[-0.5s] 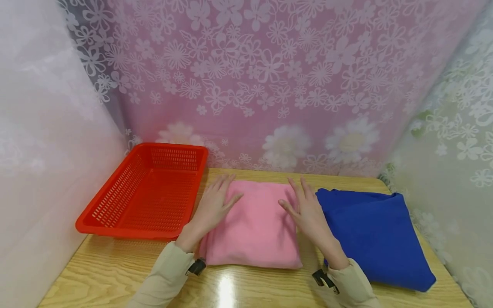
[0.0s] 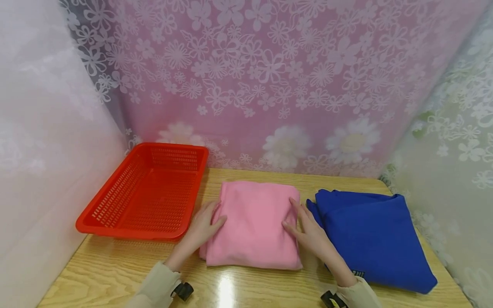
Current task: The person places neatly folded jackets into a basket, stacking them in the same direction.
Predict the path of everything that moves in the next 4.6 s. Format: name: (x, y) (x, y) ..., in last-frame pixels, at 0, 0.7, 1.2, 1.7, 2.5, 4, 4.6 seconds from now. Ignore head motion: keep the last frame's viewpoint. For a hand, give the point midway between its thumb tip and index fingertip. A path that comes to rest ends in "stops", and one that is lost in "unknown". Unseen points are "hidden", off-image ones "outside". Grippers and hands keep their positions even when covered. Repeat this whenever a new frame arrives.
folded pink jacket: (255, 223) (255, 224) (255, 224) (259, 225) (263, 204) (142, 187) (147, 191)
left hand: (229, 207) (227, 210) (228, 212) (232, 210) (231, 187) (120, 171) (131, 178)
right hand: (292, 209) (292, 213) (294, 215) (299, 217) (308, 196) (182, 184) (175, 200)

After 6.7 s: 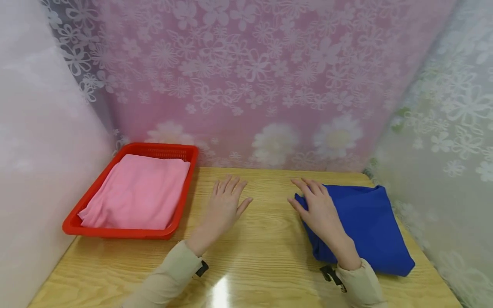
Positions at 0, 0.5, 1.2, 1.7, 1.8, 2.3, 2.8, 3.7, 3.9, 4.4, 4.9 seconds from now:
folded blue jacket: (355, 227) (355, 227) (351, 225) (347, 225) (344, 224) (327, 222) (312, 220) (310, 220) (306, 220) (294, 219) (280, 217)
left hand: (254, 190) (297, 200) (340, 229) (335, 230) (333, 230) unknown
right hand: (296, 190) (366, 200) (377, 219) (372, 219) (370, 219) (352, 217) (337, 215) (333, 221) (329, 222) (316, 221) (303, 219)

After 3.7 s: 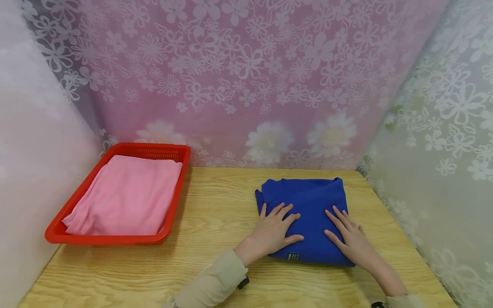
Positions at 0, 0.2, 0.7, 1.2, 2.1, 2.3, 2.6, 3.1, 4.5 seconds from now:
folded blue jacket: (305, 220) (301, 220) (290, 220) (275, 218) (254, 218) (250, 218) (245, 217) stops
right hand: (328, 221) (324, 221) (312, 221) (298, 219) (274, 219) (270, 219) (264, 219) (274, 216) (291, 207)

